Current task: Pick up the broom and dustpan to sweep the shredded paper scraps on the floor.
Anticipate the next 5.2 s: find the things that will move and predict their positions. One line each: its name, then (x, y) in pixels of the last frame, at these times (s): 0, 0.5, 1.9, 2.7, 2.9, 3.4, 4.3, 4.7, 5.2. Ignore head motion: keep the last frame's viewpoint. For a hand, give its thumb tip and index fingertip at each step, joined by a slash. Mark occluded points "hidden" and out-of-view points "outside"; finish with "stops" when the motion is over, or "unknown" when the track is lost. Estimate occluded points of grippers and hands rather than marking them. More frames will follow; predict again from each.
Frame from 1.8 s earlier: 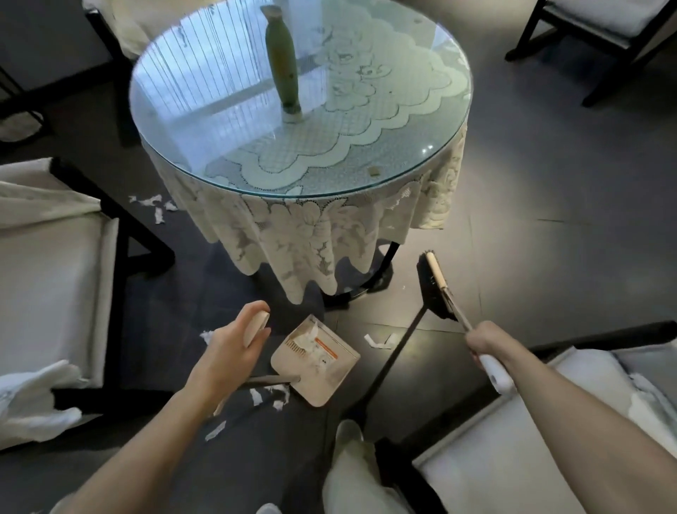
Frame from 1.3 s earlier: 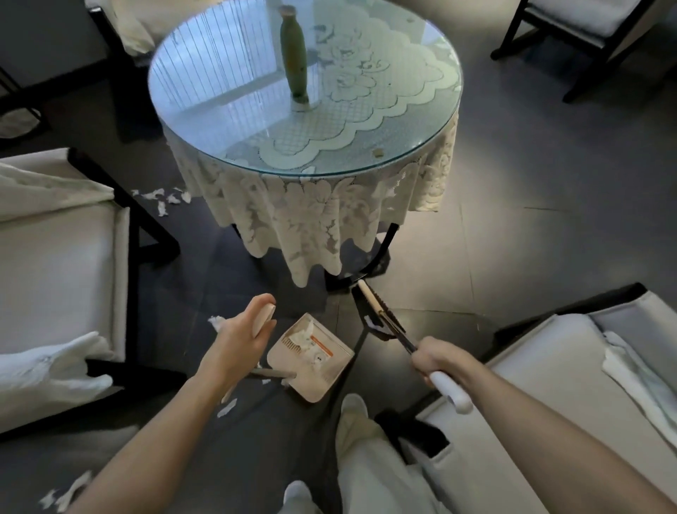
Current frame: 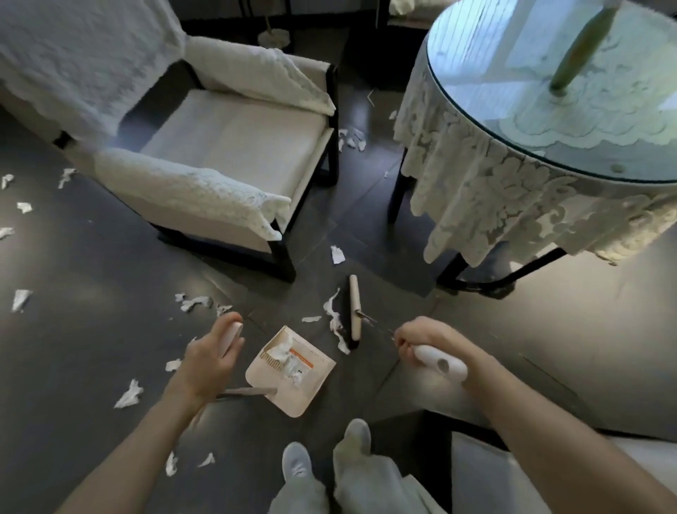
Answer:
broom with metal shaft and white grip: (381, 330) (367, 258) (195, 488) outside outside outside outside (56, 472) (47, 393)
beige long-handled dustpan: (288, 373) (275, 367) outside outside outside outside outside outside outside
bunch of white paper scraps: (335, 321) (335, 321) outside outside outside outside outside outside outside
left hand: (240, 341)/(241, 322) (206, 354)/(203, 339) outside outside outside outside outside outside outside
right hand: (397, 345)/(397, 347) (384, 279)/(385, 282) (235, 503)/(217, 481) outside outside outside outside (76, 505)/(86, 488) (69, 410)/(55, 423)

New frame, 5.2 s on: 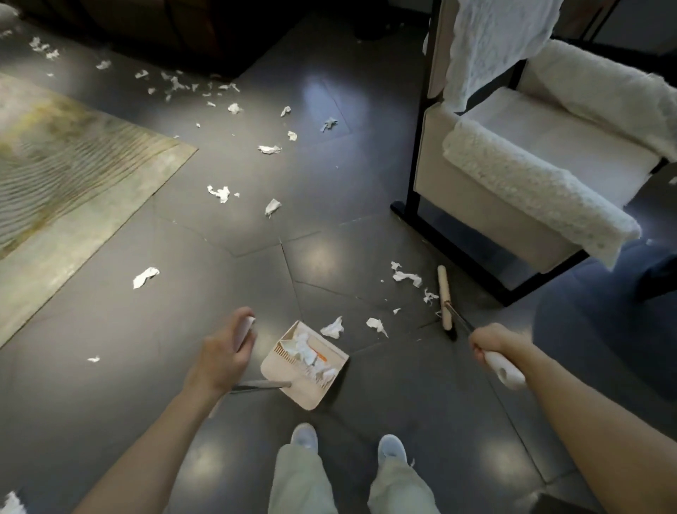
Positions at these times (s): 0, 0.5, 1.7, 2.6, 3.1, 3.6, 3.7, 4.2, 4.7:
broom with metal shaft and white grip: (465, 324) (387, 314) (339, 308) (364, 381) (443, 378) (326, 394) (310, 409) outside outside
beige long-handled dustpan: (303, 368) (300, 306) (254, 322) (237, 339) (277, 350) (275, 360) (263, 369) (51, 507) outside
bunch of white paper scraps: (307, 355) (308, 297) (262, 307) (247, 326) (289, 341) (287, 359) (276, 370) (61, 500) outside
left hand: (253, 334)/(256, 316) (285, 253)/(287, 240) (209, 277)/(208, 265) (229, 290)/(225, 278) (273, 293)/(277, 280) (279, 297)/(287, 283) (264, 305)/(271, 291) (48, 443)/(30, 436) outside
right hand: (480, 350)/(478, 357) (404, 346)/(401, 346) (360, 330)/(354, 327) (384, 438)/(387, 391) (450, 419)/(445, 409) (336, 435)/(333, 420) (322, 451)/(319, 429) outside outside

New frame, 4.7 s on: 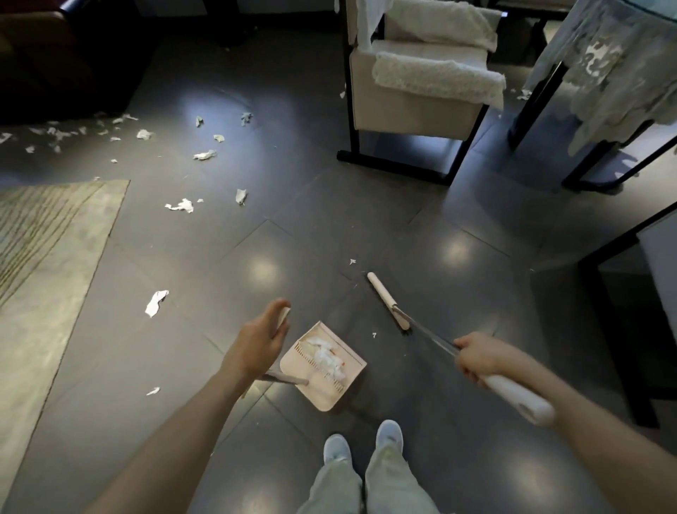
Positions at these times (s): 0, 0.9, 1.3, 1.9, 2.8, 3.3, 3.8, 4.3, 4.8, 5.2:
broom with metal shaft and white grip: (439, 341) (394, 276) (396, 208) (360, 207) (360, 85) (307, 35) outside outside outside outside
beige long-handled dustpan: (320, 369) (324, 306) (322, 241) (313, 210) (307, 98) (266, 42) outside outside outside outside
bunch of white paper scraps: (327, 359) (327, 325) (318, 292) (321, 281) (310, 201) (287, 154) (276, 108) (259, 53) (222, 1) outside
left hand: (288, 321)/(287, 304) (294, 264)/(291, 254) (296, 207)/(294, 199) (295, 182)/(295, 172) (277, 86)/(275, 73) (243, 26)/(240, 15) outside outside outside outside
right hand: (468, 363)/(451, 358) (414, 293)/(401, 278) (412, 218)/(406, 220) (383, 209)/(371, 214) (375, 88)/(367, 90) (321, 36)/(317, 42) outside outside outside outside

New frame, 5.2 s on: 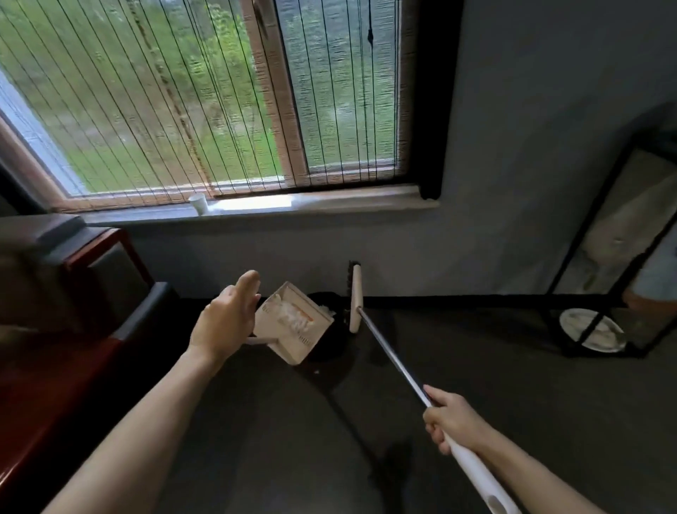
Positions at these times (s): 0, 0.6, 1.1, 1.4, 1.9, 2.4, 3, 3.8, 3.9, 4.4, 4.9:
broom with metal shaft and white grip: (402, 368) (357, 327) (368, 330) (363, 329) (354, 327) (362, 336) (381, 346) (567, 424) (604, 434) outside outside
beige long-handled dustpan: (291, 325) (280, 263) (285, 275) (280, 275) (279, 279) (264, 255) (284, 267) (507, 419) (545, 434) outside outside
bunch of white paper scraps: (295, 317) (321, 291) (324, 304) (321, 305) (310, 311) (318, 314) (318, 314) (318, 314) (318, 314) hidden hidden
left hand: (255, 294)/(254, 273) (302, 336)/(316, 321) (303, 350)/(291, 350) (294, 342)/(285, 337) (268, 395)/(270, 388) (246, 390)/(245, 373) (258, 318)/(264, 312) (501, 322)/(513, 300) (543, 333)/(555, 318) outside outside
right hand: (431, 423)/(427, 385) (361, 372)/(372, 349) (369, 368)/(384, 345) (367, 364)/(381, 343) (357, 361)/(371, 339) (363, 366)/(375, 344) (380, 377)/(394, 356) (560, 459)/(571, 440) (592, 471)/(595, 451) outside outside

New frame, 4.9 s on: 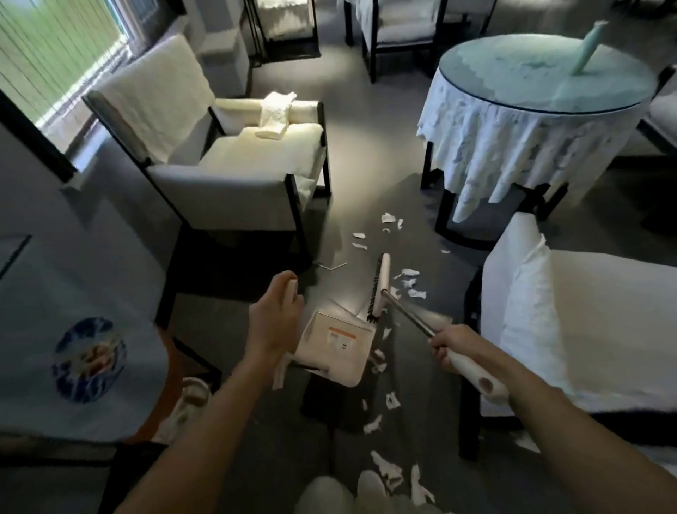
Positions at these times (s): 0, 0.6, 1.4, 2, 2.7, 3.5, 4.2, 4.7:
broom with metal shaft and white grip: (418, 321) (400, 199) (405, 165) (394, 209) (459, 197) (406, 288) (458, 206) (432, 225)
beige long-handled dustpan: (333, 350) (339, 204) (364, 168) (334, 207) (351, 221) (308, 278) (334, 251) (333, 248)
pile of torn white paper scraps: (406, 286) (406, 286) (406, 286) (378, 261) (393, 229) (356, 276) (359, 360) (359, 360)
left hand: (300, 294)/(302, 279) (328, 172)/(327, 163) (331, 156)/(329, 146) (306, 187)/(305, 175) (301, 207)/(298, 193) (269, 257)/(265, 242) (282, 246)/(274, 236) (283, 240)/(275, 229)
right hand: (430, 348)/(425, 339) (409, 213)/(409, 212) (417, 172)/(412, 175) (412, 212)/(402, 215) (473, 207)/(469, 213) (434, 305)/(416, 292) (481, 222)/(473, 223) (454, 239)/(443, 239)

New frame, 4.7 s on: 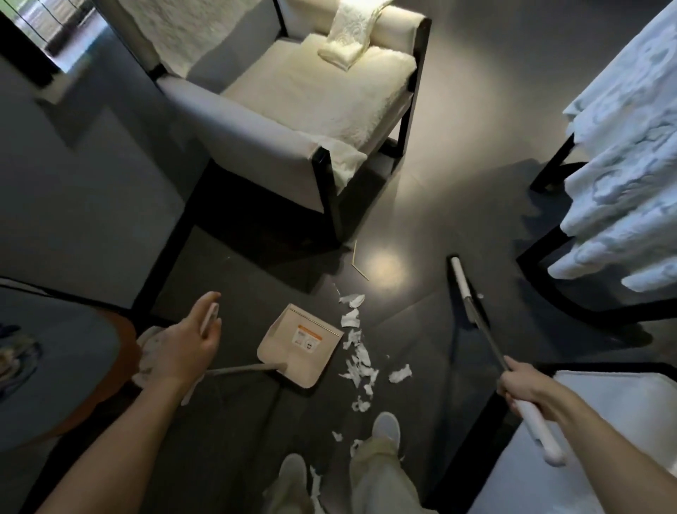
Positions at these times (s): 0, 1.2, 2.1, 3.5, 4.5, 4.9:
broom with metal shaft and white grip: (491, 341) (359, 383) outside outside outside outside
beige long-handled dustpan: (297, 349) (208, 457) outside outside outside outside
pile of torn white paper scraps: (358, 355) (358, 355) (358, 355) outside outside outside
left hand: (218, 321)/(216, 294) (142, 421)/(142, 386) outside outside unknown
right hand: (512, 396)/(497, 373) (387, 431)/(382, 396) outside outside outside outside

